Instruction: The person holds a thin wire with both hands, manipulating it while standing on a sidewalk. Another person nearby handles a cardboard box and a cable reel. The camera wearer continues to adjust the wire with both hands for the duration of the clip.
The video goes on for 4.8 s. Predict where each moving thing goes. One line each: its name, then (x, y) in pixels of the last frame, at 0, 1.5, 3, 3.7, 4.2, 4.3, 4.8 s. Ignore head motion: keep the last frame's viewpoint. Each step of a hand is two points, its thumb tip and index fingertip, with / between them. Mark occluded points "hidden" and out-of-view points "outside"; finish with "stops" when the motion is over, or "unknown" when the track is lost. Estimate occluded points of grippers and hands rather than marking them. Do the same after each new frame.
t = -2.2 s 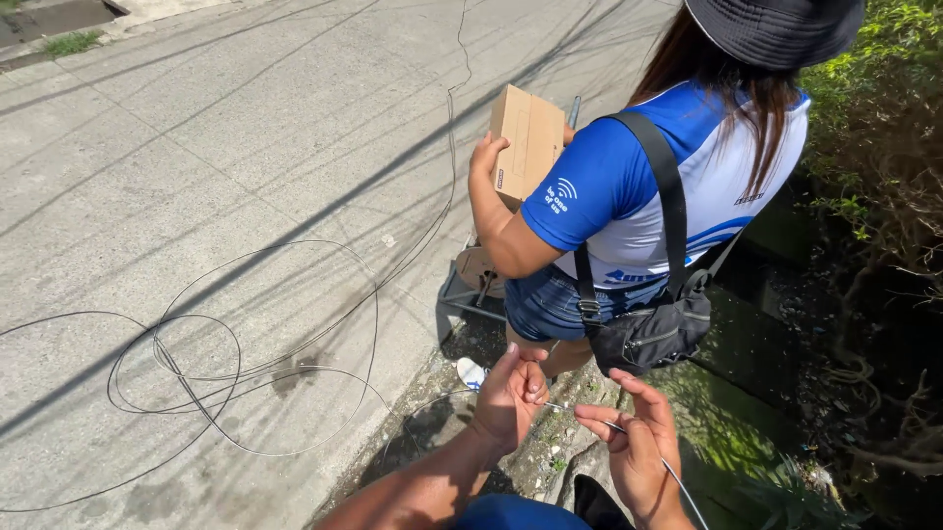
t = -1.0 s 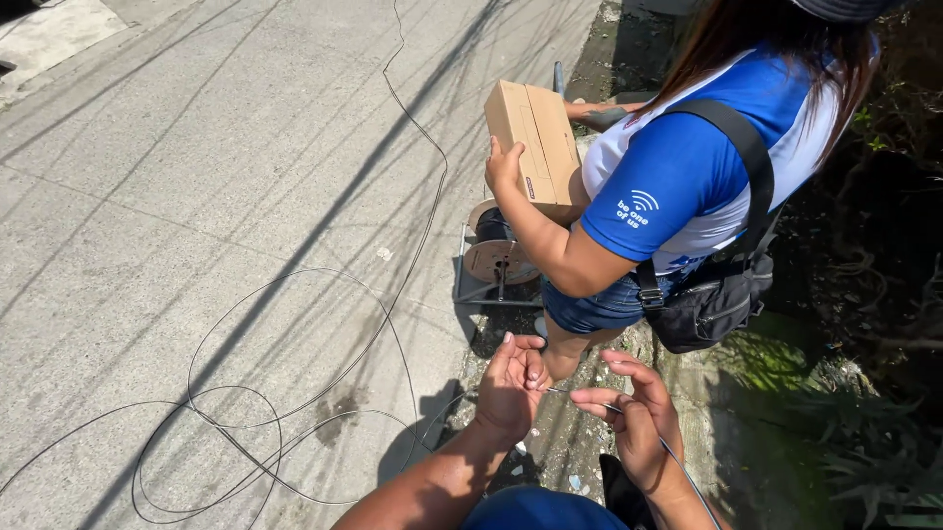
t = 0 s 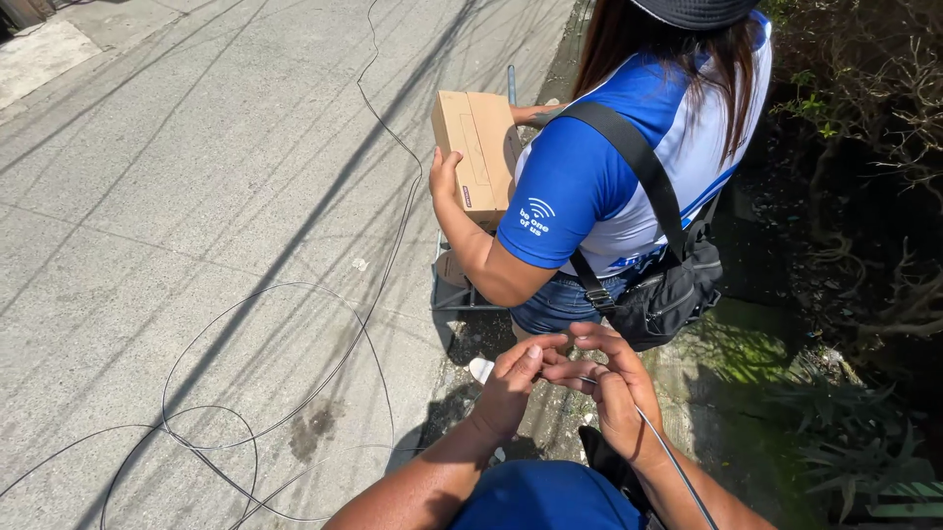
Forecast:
left hand: (528, 344)/(559, 339) (560, 363)/(584, 364) stops

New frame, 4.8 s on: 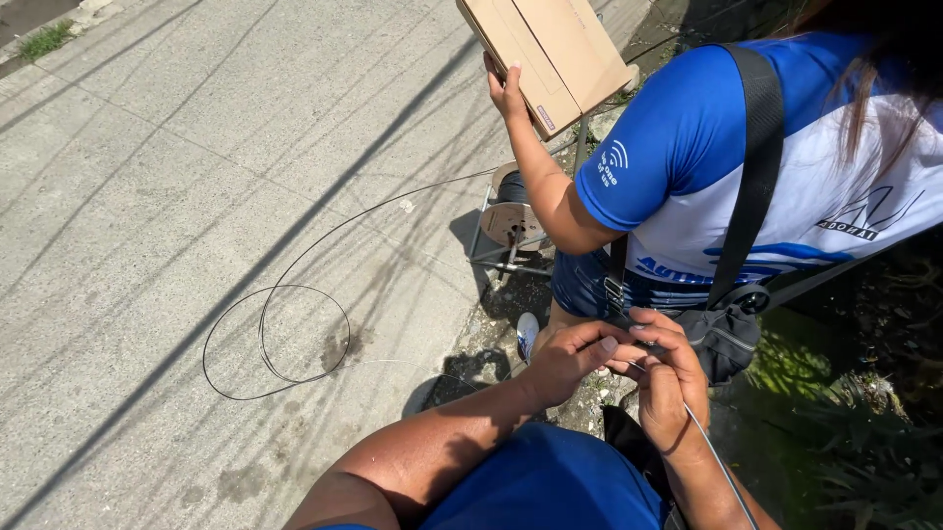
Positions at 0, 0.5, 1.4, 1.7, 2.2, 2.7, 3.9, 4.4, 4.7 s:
left hand: (612, 339)/(632, 343) (612, 340)/(626, 342) (585, 320)/(599, 305) (585, 318)/(600, 304) (583, 318)/(601, 312) (580, 317)/(600, 313) (583, 318)/(603, 320) stops

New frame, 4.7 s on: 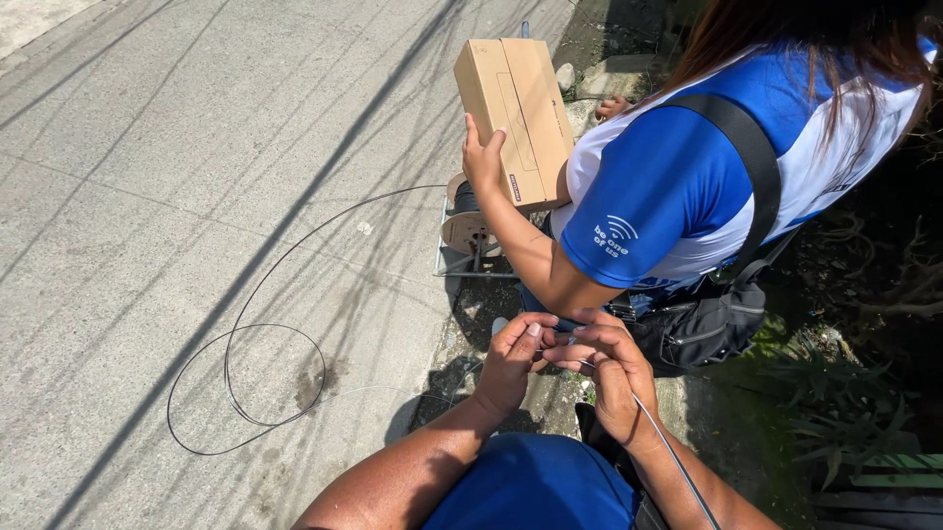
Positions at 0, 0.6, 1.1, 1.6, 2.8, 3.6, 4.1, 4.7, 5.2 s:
left hand: (536, 325)/(556, 325) (536, 328)/(555, 326) (536, 327)/(556, 324) (537, 327)/(556, 325) (528, 320)/(549, 314) (498, 303)/(529, 307) stops

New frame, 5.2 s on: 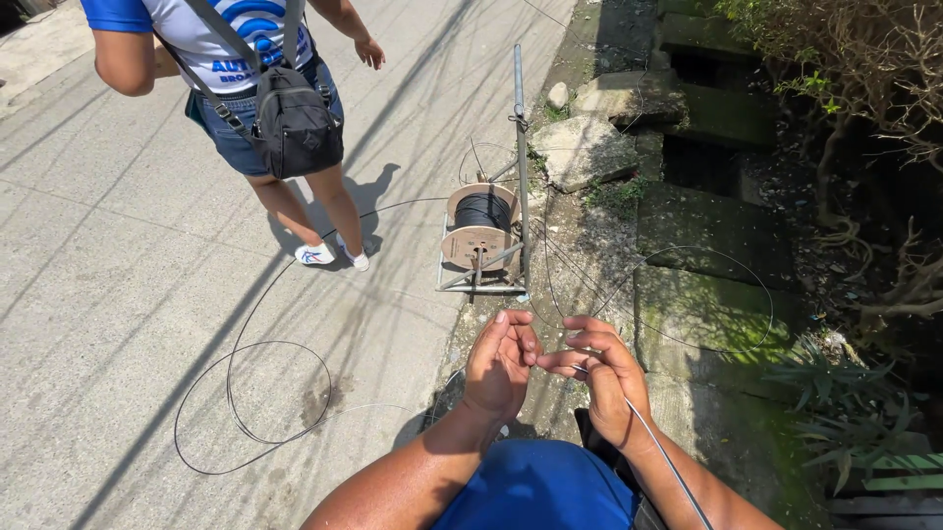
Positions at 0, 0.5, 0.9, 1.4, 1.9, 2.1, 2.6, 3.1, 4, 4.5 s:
thin wire: (581, 370) (579, 369) (579, 368) (577, 367) (583, 363) (590, 360) (589, 356) (601, 338) (700, 354) (725, 379)
left hand: (497, 315)/(525, 319) (497, 316)/(526, 319) (497, 314)/(525, 318) (497, 314)/(525, 318) (502, 321)/(532, 313) (512, 327)/(539, 312) (507, 326)/(533, 302) (514, 309)/(551, 286) (599, 280)/(647, 268) (578, 278)/(629, 268)
right hand: (592, 364)/(571, 345) (591, 363)/(570, 344) (591, 362)/(570, 343) (589, 362)/(568, 345) (596, 356)/(577, 338) (600, 351)/(583, 332) (600, 344)/(586, 321) (614, 332)/(601, 306) (715, 354)/(720, 312) (816, 376)/(747, 308)

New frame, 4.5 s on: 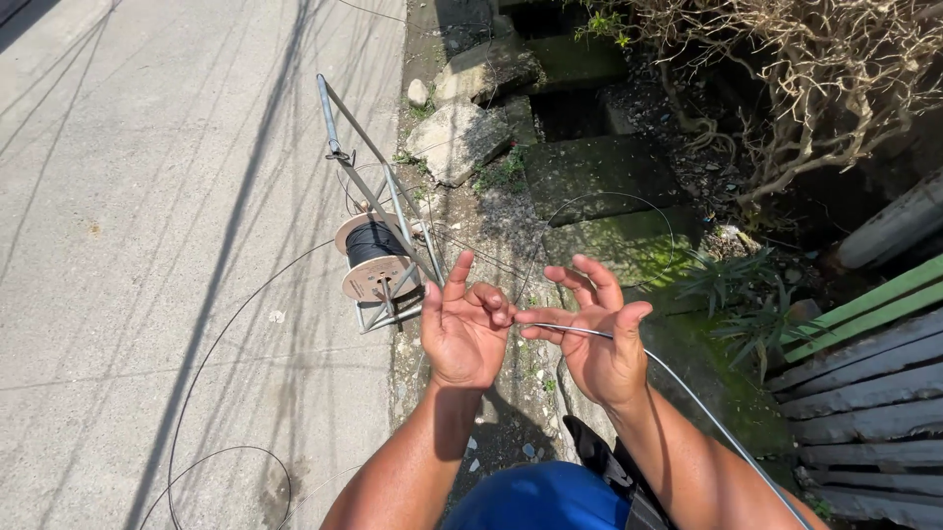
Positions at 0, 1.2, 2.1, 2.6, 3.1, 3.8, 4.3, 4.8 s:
left hand: (425, 284)/(471, 255) (434, 295)/(478, 274) (434, 296)/(481, 285) (435, 299)/(482, 290) (436, 303)/(480, 292) (434, 304)/(479, 295) stops
right hand: (646, 303)/(579, 256) (654, 308)/(565, 268) (648, 311)/(561, 270) (646, 313)/(562, 273) (639, 313)/(558, 277) (633, 314)/(557, 278) (630, 312)/(553, 278) (604, 307)/(545, 288)

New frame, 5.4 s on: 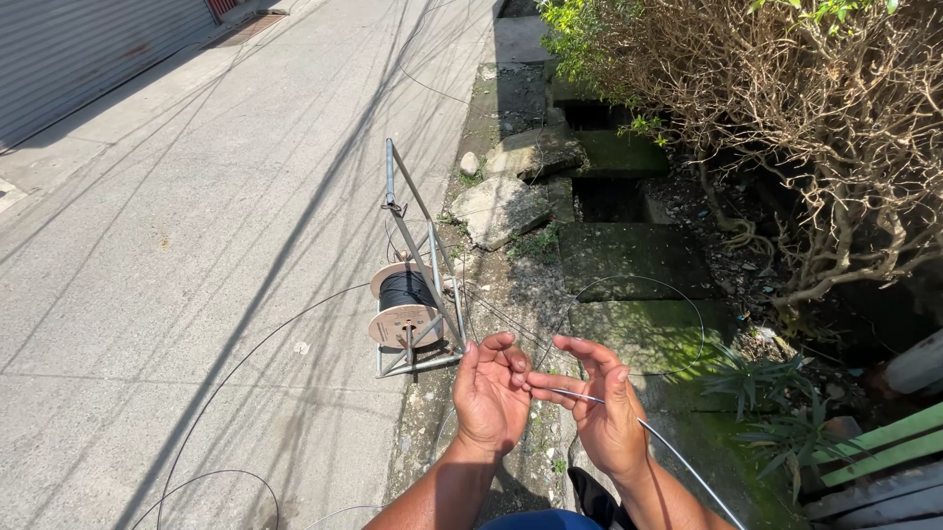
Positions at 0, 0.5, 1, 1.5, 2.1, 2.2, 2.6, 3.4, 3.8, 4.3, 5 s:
thin wire: (586, 397) (586, 397) (586, 397) (585, 398) (566, 393) (565, 392) (561, 392) stops
right hand: (624, 367)/(572, 343) (625, 368)/(573, 343) (623, 368)/(572, 344) (623, 368)/(572, 345) (582, 376)/(569, 338) (578, 379)/(561, 342) (575, 385)/(551, 355) (570, 384)/(546, 359) (572, 389)/(544, 362) stops

